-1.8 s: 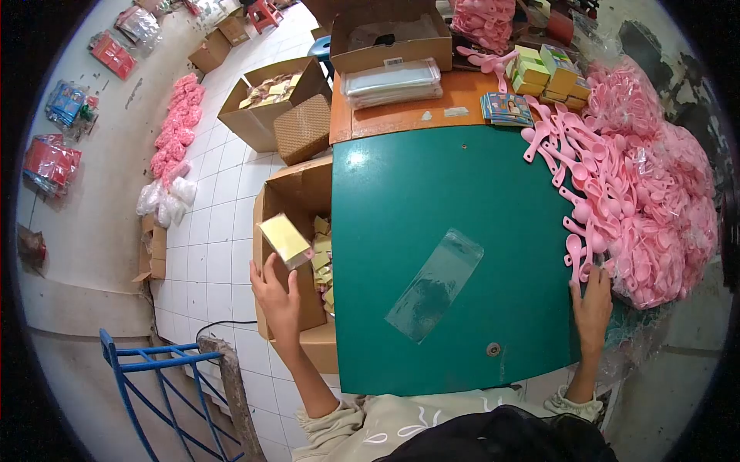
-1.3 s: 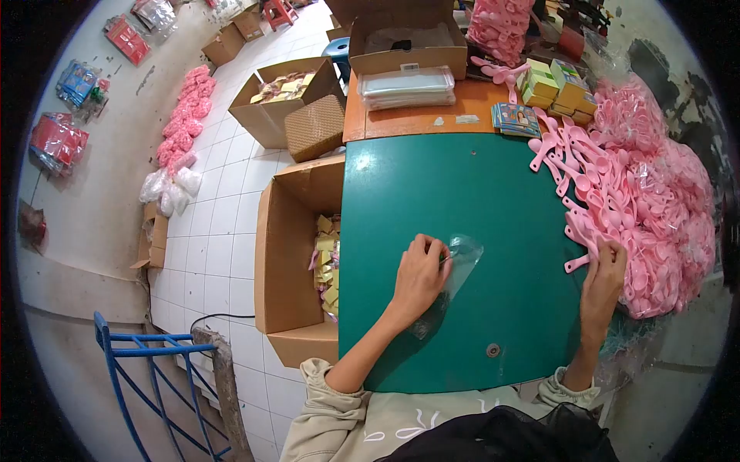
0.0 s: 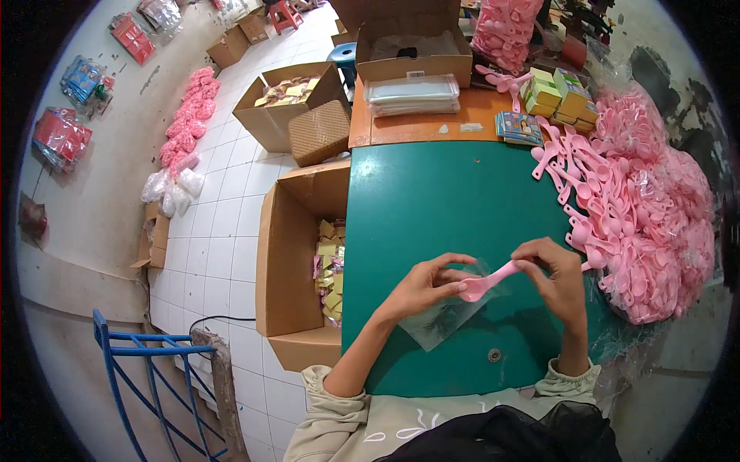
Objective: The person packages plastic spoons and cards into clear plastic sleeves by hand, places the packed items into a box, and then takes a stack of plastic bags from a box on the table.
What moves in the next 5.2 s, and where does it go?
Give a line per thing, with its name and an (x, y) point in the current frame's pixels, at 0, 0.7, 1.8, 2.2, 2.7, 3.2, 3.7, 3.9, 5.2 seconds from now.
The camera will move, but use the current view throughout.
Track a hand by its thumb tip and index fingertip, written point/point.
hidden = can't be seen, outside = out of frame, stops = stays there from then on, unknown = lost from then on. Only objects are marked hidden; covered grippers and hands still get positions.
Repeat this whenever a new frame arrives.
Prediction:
clear plastic sleeve: (445, 310) (458, 274) (452, 242) (482, 251) (475, 214) (471, 219) (444, 234) (444, 231) (444, 254)
pink plastic spoon: (488, 282) (446, 292) (439, 263) (463, 269) (457, 222) (466, 229) (458, 241) (456, 239) (456, 264)
picture card with yellow back: (521, 126) (517, 120) (496, 210) (492, 248) (481, 210) (475, 216) (446, 211) (446, 210) (444, 232)
left hand: (467, 284)/(473, 261) (439, 256)/(453, 267) (446, 225)/(458, 231) (487, 237)/(488, 225) (442, 230)/(443, 194) (442, 232)/(444, 186) (435, 272)/(425, 244) (413, 265)/(415, 246) (426, 275)/(430, 251)
right hand: (519, 262)/(521, 256) (518, 141)/(515, 145) (529, 200)/(535, 189) (505, 249)/(509, 233) (504, 217)/(519, 215) (500, 221)/(513, 221) (465, 278)/(461, 261) (448, 273)/(449, 261) (549, 297)/(554, 288)

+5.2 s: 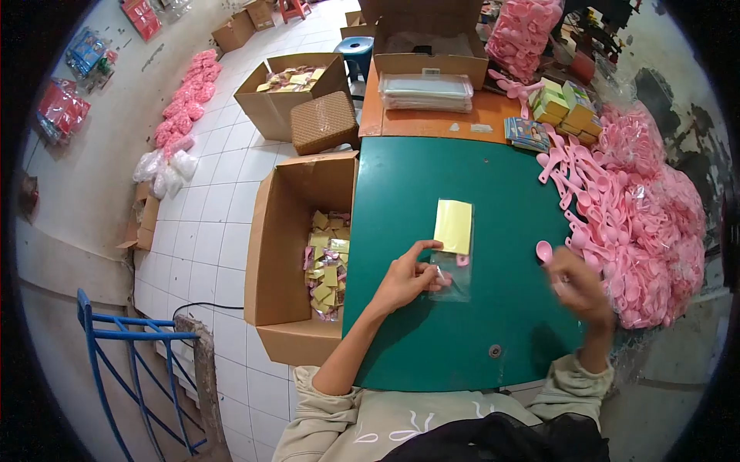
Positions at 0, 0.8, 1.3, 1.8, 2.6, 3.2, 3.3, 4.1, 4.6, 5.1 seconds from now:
pink plastic spoon: (462, 259) (477, 265) (476, 274) (473, 275) hidden hidden hidden hidden hidden hidden
picture card with yellow back: (453, 226) (461, 237) (460, 243) (457, 244) hidden hidden hidden hidden hidden hidden
thin clear peel-off strip: hidden hidden hidden hidden hidden (502, 316) (556, 325) hidden hidden hidden
left hand: (434, 267)/(438, 244) (449, 283)/(457, 275) (451, 281)/(449, 277) (449, 278)/(442, 264) (479, 316)/(484, 300) (479, 314)/(476, 306) (469, 311)/(467, 303) (379, 292)/(379, 287) (375, 290)/(375, 286) (371, 289)/(371, 285)
right hand: (556, 293)/(561, 284) (487, 279)/(492, 270) (482, 275)/(484, 272) (480, 268)/(481, 260) (464, 307)/(459, 291) (527, 321)/(526, 313) (581, 316)/(579, 311) (637, 196)/(640, 176) (527, 140)/(523, 128) (473, 88)/(474, 86)

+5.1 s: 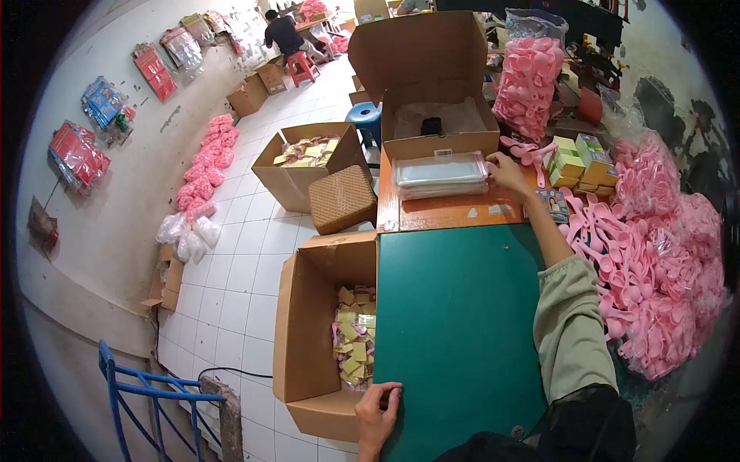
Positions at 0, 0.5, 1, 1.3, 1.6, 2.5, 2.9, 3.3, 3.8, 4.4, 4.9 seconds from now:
stack of clear plastic sleeves: hidden hidden hidden hidden hidden (436, 173) (433, 174) (433, 173) (482, 153) (490, 343) (490, 343)
left hand: (396, 389)/(396, 386) (394, 389)/(394, 385) (391, 384)/(393, 376) (384, 223)/(379, 215) (393, 175)/(387, 173) (395, 181)/(394, 179) (395, 181)/(399, 176) (391, 179)/(397, 171) (391, 177)/(393, 170) (390, 174)/(384, 170) (385, 173)/(386, 168)
right hand: (486, 164)/(488, 161) (476, 171)/(481, 155) (421, 181)/(426, 171) (423, 168)/(427, 166) (424, 171)/(429, 169) (408, 175)/(423, 168) (404, 173)/(423, 168) (414, 173)/(420, 164) (490, 166)/(484, 158) (454, 258)/(454, 234) (407, 183)/(411, 169)

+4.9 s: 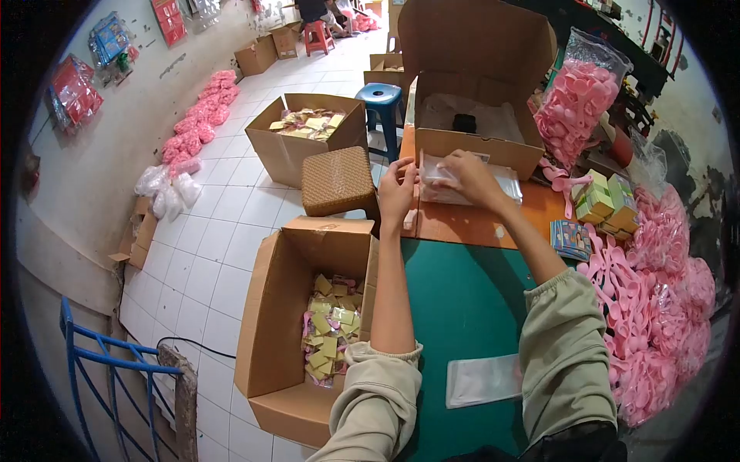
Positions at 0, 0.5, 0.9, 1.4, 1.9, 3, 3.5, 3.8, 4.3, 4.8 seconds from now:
bundle of clear plastic sleeves: hidden (453, 170) (450, 170) (450, 165) (464, 142) (556, 414) (571, 400) (574, 404) (579, 385) (638, 323)
clear plastic sleeve: hidden hidden hidden hidden hidden hidden hidden hidden (576, 410) (550, 396)
left hand: (412, 164)/(412, 159) (416, 170)/(410, 156) (414, 174)/(412, 155) (425, 174)/(429, 170) (435, 167)/(428, 151) (571, 394)/(564, 342) (562, 398)/(582, 394) (569, 392)/(593, 387) (566, 382)/(576, 362) (552, 373)/(556, 372)
right hand: (436, 182)/(442, 167) (441, 167)/(451, 165) (437, 169)/(447, 164) (444, 162)/(450, 160) (473, 149)/(475, 144) (595, 394)/(582, 382) (609, 363)/(592, 359) (612, 364)/(596, 353) (611, 345)/(596, 335) (671, 301)/(664, 290)

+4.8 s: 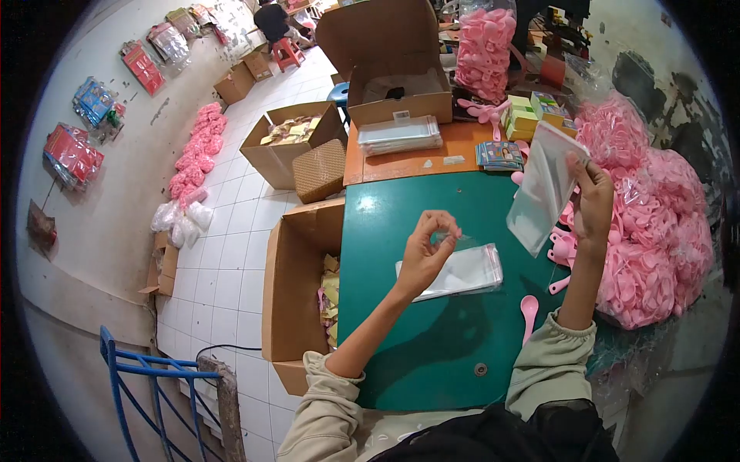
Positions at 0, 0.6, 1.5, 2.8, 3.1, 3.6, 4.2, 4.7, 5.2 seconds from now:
bundle of clear plastic sleeves: (545, 187) (541, 187) (510, 211) (524, 208) (528, 208) (528, 207) (530, 205) (541, 198) (543, 199)
clear plastic sleeve: (445, 248) (443, 273) (450, 271) (450, 271) (450, 271) (450, 271) (450, 271) (450, 271) hidden
clear plastic sleeve: hidden hidden hidden (494, 212) (475, 206) (474, 213) (479, 207) (448, 212) (457, 250)
left hand: (455, 238)/(456, 235) (415, 295)/(429, 292) (488, 194)/(478, 188) (468, 195)/(475, 187) (464, 194)/(465, 192) (453, 189)/(457, 198) (461, 199)/(464, 194) (448, 210)/(442, 205) (471, 246)/(468, 238)
right hand: (572, 156)/(564, 152) (568, 156)/(560, 152) (522, 177)/(515, 171) (538, 168)/(528, 163) (539, 167)/(530, 162) (539, 165)/(529, 164) (547, 162)/(535, 165) (558, 159)/(549, 159) (561, 159)/(550, 156)

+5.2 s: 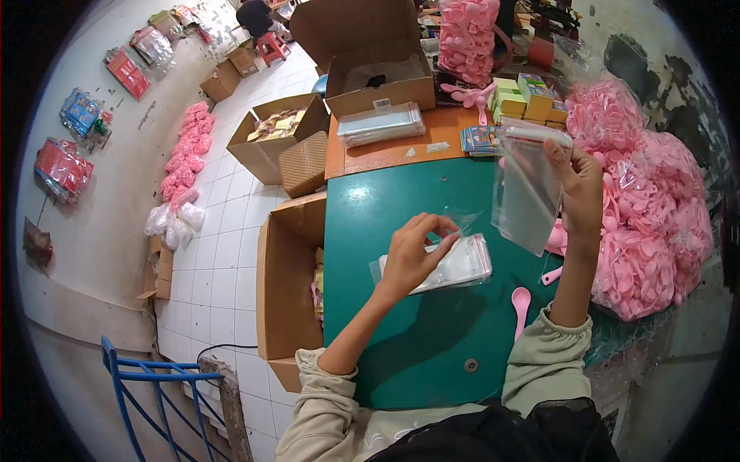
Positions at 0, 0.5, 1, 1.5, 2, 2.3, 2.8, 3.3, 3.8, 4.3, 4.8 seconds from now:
bundle of clear plastic sleeves: (530, 187) (528, 185) (514, 201) (504, 199) (519, 196) (534, 188) (518, 205) (473, 212) (441, 198) (428, 196) (288, 193)
clear plastic sleeve: (437, 245) (437, 250) (425, 260) (425, 260) (425, 260) hidden hidden hidden hidden hidden hidden
clear plastic sleeve: hidden hidden hidden (477, 196) (354, 179) (400, 228) (419, 271) stops
left hand: (454, 239)/(451, 231) (458, 255)/(459, 236) (491, 205)/(475, 180) (460, 190)/(462, 184) (337, 179)/(336, 174) (419, 240)/(415, 233) (474, 237)/(468, 188) (465, 205)/(487, 201) (431, 186)/(451, 182) (417, 180)/(442, 172) (271, 183)/(294, 162)
right hand: (548, 143)/(536, 139) (547, 143)/(535, 141) (528, 154)/(517, 148) (517, 155)/(509, 149) (535, 148)/(525, 140) (559, 141)/(546, 136) (533, 151)/(515, 151) (489, 175)/(497, 155) (472, 197)/(478, 186) (480, 185)/(480, 186) (459, 244)/(454, 236)

